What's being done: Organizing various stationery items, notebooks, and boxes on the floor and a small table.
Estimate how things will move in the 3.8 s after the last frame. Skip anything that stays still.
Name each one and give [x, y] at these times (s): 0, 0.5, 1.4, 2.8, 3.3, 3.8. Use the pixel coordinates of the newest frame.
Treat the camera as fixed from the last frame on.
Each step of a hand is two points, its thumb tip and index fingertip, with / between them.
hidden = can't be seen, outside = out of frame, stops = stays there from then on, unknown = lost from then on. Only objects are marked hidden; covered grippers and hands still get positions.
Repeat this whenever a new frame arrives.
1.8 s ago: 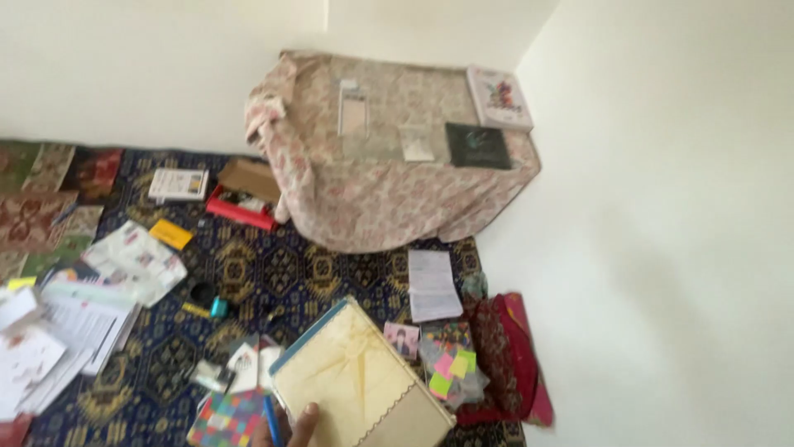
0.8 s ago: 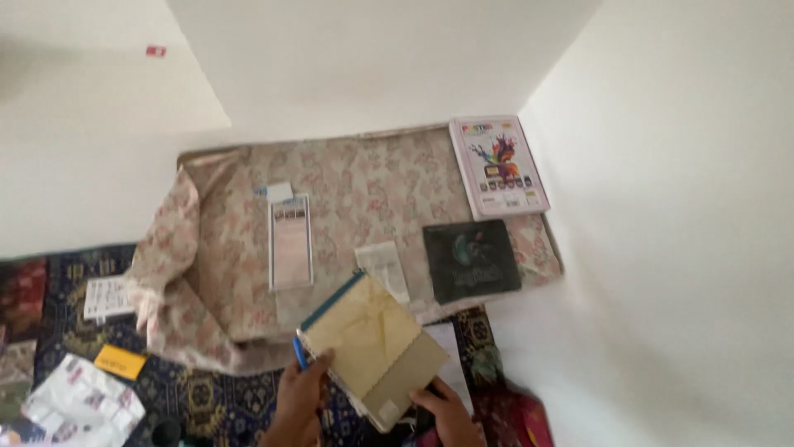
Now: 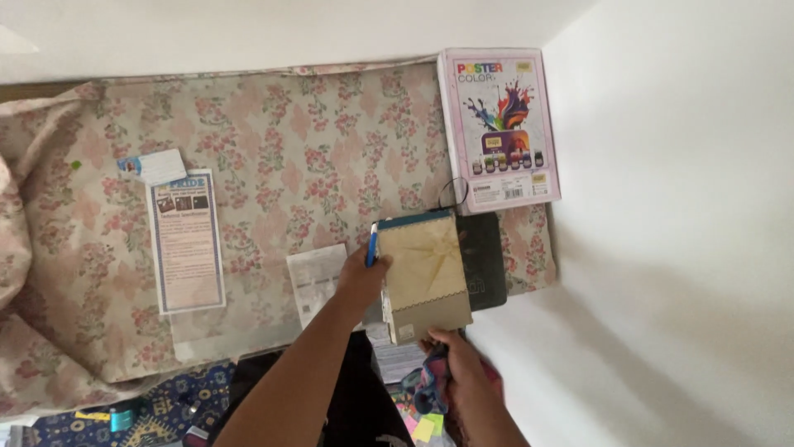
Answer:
beige diary with blue edge: [423, 276] outside stops
blue pen: [372, 246] [315, 343] outside hidden hidden outside
small black box: hidden [361, 380] outside [106, 274] [90, 242] [16, 256]
pink and blue cloth: [431, 382] [369, 438] outside [201, 290] [183, 263] [184, 417]
left hand: [390, 258]/[388, 255] [325, 352]/[330, 343] outside unknown
right hand: [436, 331]/[436, 322] [394, 362]/[370, 369] outside [160, 254]/[161, 240] [141, 217]/[140, 205] [128, 362]/[152, 333]

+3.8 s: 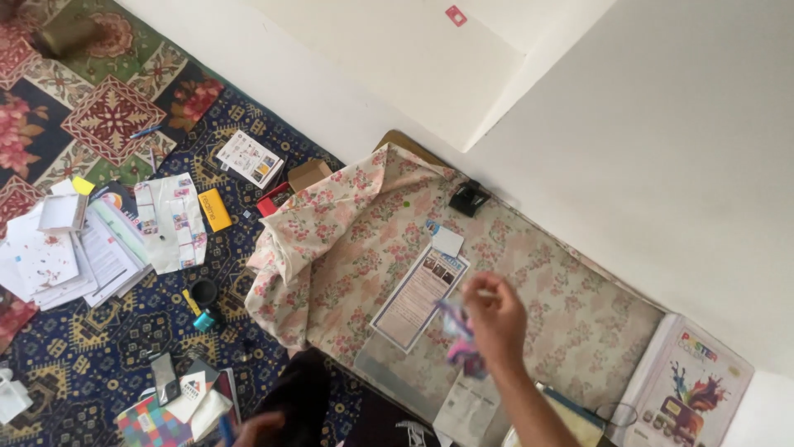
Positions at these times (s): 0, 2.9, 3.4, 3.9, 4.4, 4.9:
blue pen: [227, 431] outside outside hidden hidden hidden
pink and blue cloth: [462, 338] outside outside outside outside outside
right hand: [467, 287]/[476, 280] outside unknown

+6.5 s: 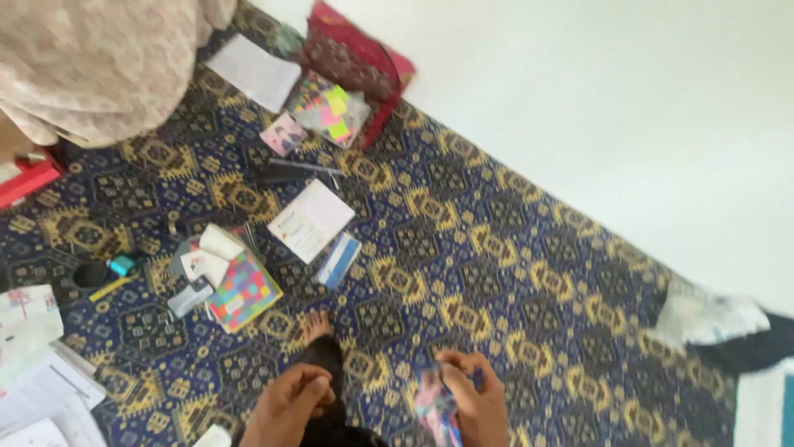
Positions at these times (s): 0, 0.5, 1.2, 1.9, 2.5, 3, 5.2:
pink and blue cloth: [438, 407] [451, 214] [409, 204] [408, 204] [372, 175] [386, 173] hidden
Extacef notepad: [310, 220] [310, 220] [370, 187] [374, 189] [379, 176] stops
black glasses case: [280, 174] [280, 174] [280, 174] [280, 174] [349, 173] [378, 182] [350, 187]
black stapler: hidden [397, 170] [397, 170] [397, 170] hidden hidden [358, 194]
left hand: [323, 382]/[328, 382] [328, 226]/[328, 229] [359, 220]/[350, 233] [385, 209]/[373, 211] [359, 191]/[352, 197] [368, 173]/[372, 165] [368, 197]/[358, 199]
right hand: [449, 366]/[459, 374] [443, 191]/[445, 187] [401, 200]/[400, 190] [398, 196]/[397, 196] [364, 179]/[352, 162] [387, 175]/[372, 169] unknown

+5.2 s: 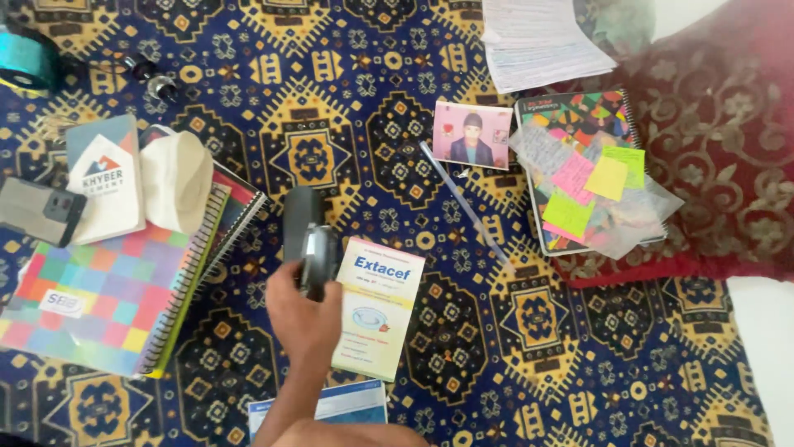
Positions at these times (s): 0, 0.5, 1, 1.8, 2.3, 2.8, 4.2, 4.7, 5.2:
pink and blue cloth: hidden hidden hidden [489, 211] [477, 273] hidden [643, 314] outside outside
black stapler: [318, 261] [271, 277] stops
pink portrait photo: [471, 134] [471, 134] [471, 134] [467, 130] [399, 232] hidden hidden hidden hidden
translucent plastic strip: [466, 207] [466, 207] [466, 207] [454, 137] [468, 164] [569, 315] hidden hidden outside
patterned spiral notebook with sticky notes: [586, 171] [586, 171] [586, 171] [586, 171] [586, 171] [586, 171] [687, 149] outside hidden
left hand: [340, 284]/[315, 265] [328, 314]/[276, 300] [380, 364]/[340, 316] [399, 328]/[381, 283] [378, 304]/[381, 284] [379, 307]/[377, 288] unknown

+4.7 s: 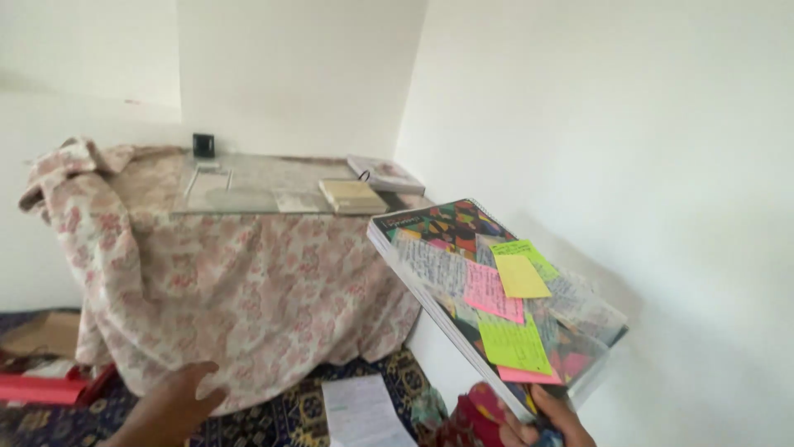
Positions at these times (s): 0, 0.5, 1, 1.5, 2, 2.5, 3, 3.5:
pink and blue cloth: [546, 438] [443, 213] [426, 194] [425, 192] [489, 317] [499, 431] outside outside
translucent plastic strip: hidden [421, 206] [436, 185] [453, 237] [477, 310] [492, 437] [451, 426] outside
patterned spiral notebook with sticky notes: [496, 298] [438, 146] [427, 151] [427, 158] hidden hidden hidden hidden
handwritten paper sheets: [363, 413] [363, 413] [363, 413] [363, 413] [363, 413] [434, 403] [397, 431] outside
left hand: [220, 395]/[208, 377] [286, 217]/[274, 187] [285, 196]/[262, 165] [286, 198]/[264, 169] [308, 201]/[281, 180] unknown
right hand: [534, 386]/[514, 379] [453, 171]/[442, 174] [435, 170]/[432, 170] [426, 175]/[422, 175] [496, 290]/[491, 287] [480, 401]/[490, 401] [442, 437]/[440, 433] outside

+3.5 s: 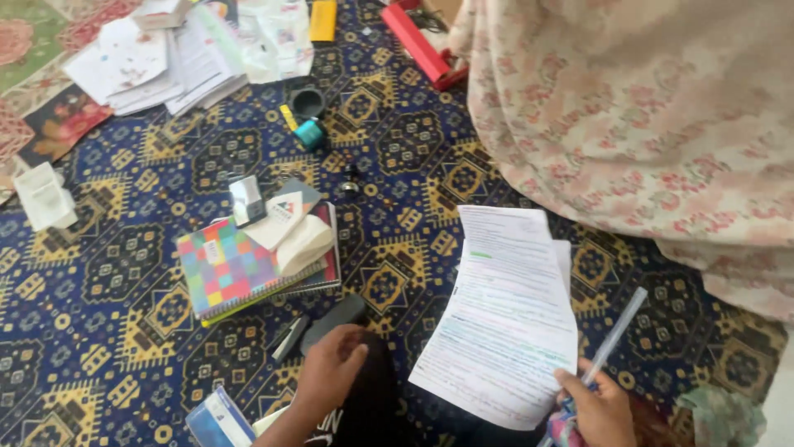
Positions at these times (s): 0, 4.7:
handwritten paper sheets: [502, 318] [473, 262]
colorful checkered spiral notebook: [238, 264] [258, 251]
left hand: [363, 347]/[358, 331] [246, 293]/[245, 296]

